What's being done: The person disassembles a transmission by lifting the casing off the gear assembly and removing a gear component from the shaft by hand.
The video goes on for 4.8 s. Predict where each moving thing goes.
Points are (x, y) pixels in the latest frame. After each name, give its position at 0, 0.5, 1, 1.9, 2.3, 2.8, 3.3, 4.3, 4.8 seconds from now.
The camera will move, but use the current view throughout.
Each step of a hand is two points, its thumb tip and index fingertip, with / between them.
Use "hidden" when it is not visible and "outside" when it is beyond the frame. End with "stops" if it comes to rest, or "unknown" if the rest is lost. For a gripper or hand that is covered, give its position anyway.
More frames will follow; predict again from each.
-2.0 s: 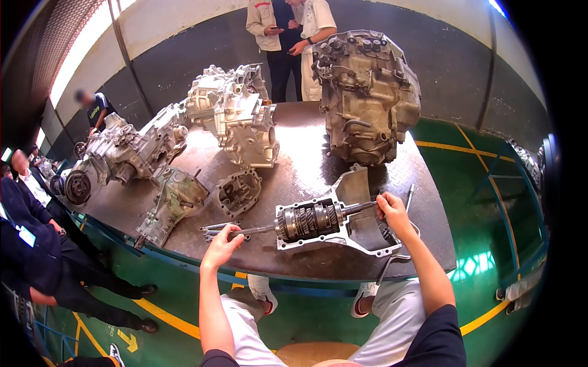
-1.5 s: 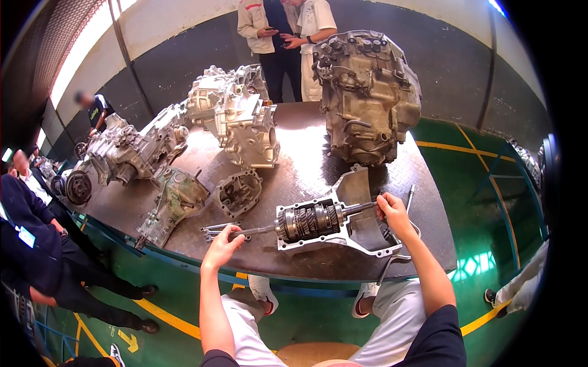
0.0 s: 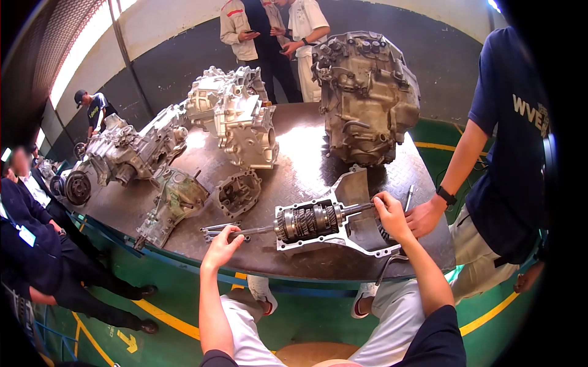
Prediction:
left hand: (244, 238)/(239, 232) (250, 239)/(245, 230) (255, 238)/(249, 230) (252, 237)/(249, 232) (249, 237)/(249, 234) (214, 197)/(206, 181) (259, 243)/(260, 227) (270, 232)/(265, 225) (273, 237)/(266, 226)
right hand: (375, 199)/(374, 202) (370, 208)/(369, 203) (369, 206)/(368, 201) (369, 203)/(370, 201) (370, 203)/(369, 199) (370, 201)/(371, 181) (375, 214)/(366, 202) (377, 184)/(376, 181) (364, 204)/(364, 196)

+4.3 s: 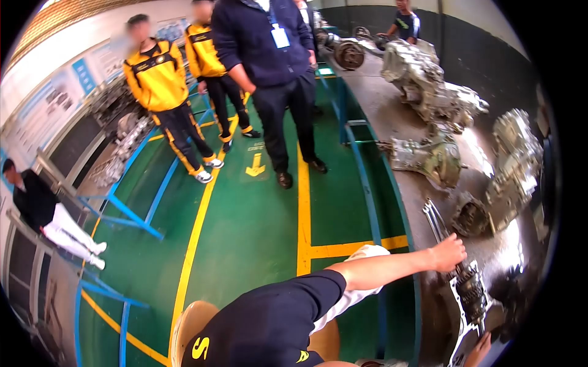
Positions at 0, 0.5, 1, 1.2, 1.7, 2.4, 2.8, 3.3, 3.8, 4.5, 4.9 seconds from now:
short steel input shaft with helical gear and bearing: (479, 321) (479, 321) (479, 321) (479, 321) (479, 321) (479, 321) (480, 324) (480, 324) (480, 323) hidden (482, 349)
left hand: (452, 266)/(457, 258) (450, 270)/(457, 260) (450, 270)/(458, 260) (450, 270)/(458, 260) (450, 270)/(458, 260) (453, 265)/(461, 263) (455, 264)/(463, 262) (457, 263)/(461, 261) (455, 263)/(458, 263) (454, 264)/(458, 263) (456, 269)/(469, 263)

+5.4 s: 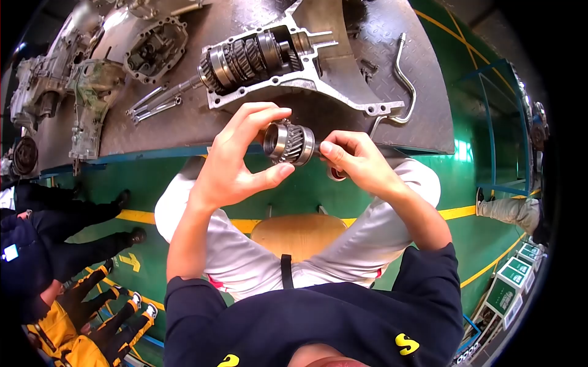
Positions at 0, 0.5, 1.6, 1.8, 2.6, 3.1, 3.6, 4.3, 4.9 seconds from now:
short steel input shaft with helical gear and bearing: (305, 147) (301, 153) (304, 152) (307, 150) (308, 157) (309, 155) (311, 153) (399, 141) (437, 113)
left hand: (290, 166)/(284, 108) (289, 163)/(289, 135) (294, 129)/(289, 146) (304, 131)/(294, 141) (297, 144)/(295, 141) (297, 140)/(295, 138) (298, 137)/(294, 138) (243, 114)/(244, 114) (245, 113)/(246, 114)
right hand: (322, 145)/(322, 161) (315, 165)/(327, 157) (303, 169)/(307, 134) (304, 168)/(310, 136) (304, 177)/(311, 145) (306, 176)/(312, 143) (307, 176)/(312, 136) (391, 155)/(399, 124) (447, 105)/(425, 112)

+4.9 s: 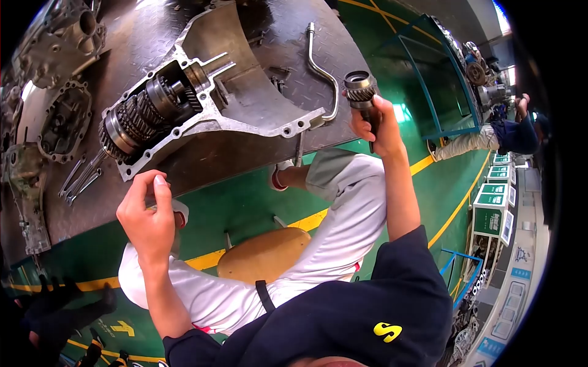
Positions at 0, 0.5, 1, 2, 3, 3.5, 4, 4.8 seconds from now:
short steel input shaft with helical gear and bearing: (365, 103) (385, 132) (380, 146) (354, 150) (264, 205) (257, 205) (252, 192) (271, 188)
left hand: (157, 178)/(159, 177) (174, 174)/(174, 173) (178, 172)/(177, 171) (191, 177)/(190, 172) (241, 217)/(250, 181) (242, 185)/(241, 178) (241, 180)/(239, 175) (251, 199)/(241, 158)
right hand: (374, 91)/(351, 104) (375, 147)/(365, 104) (372, 166)/(373, 111) (371, 175)/(330, 126) (265, 192)/(265, 211) (250, 191)/(266, 216) (248, 210)/(241, 199) (271, 211)/(264, 179)

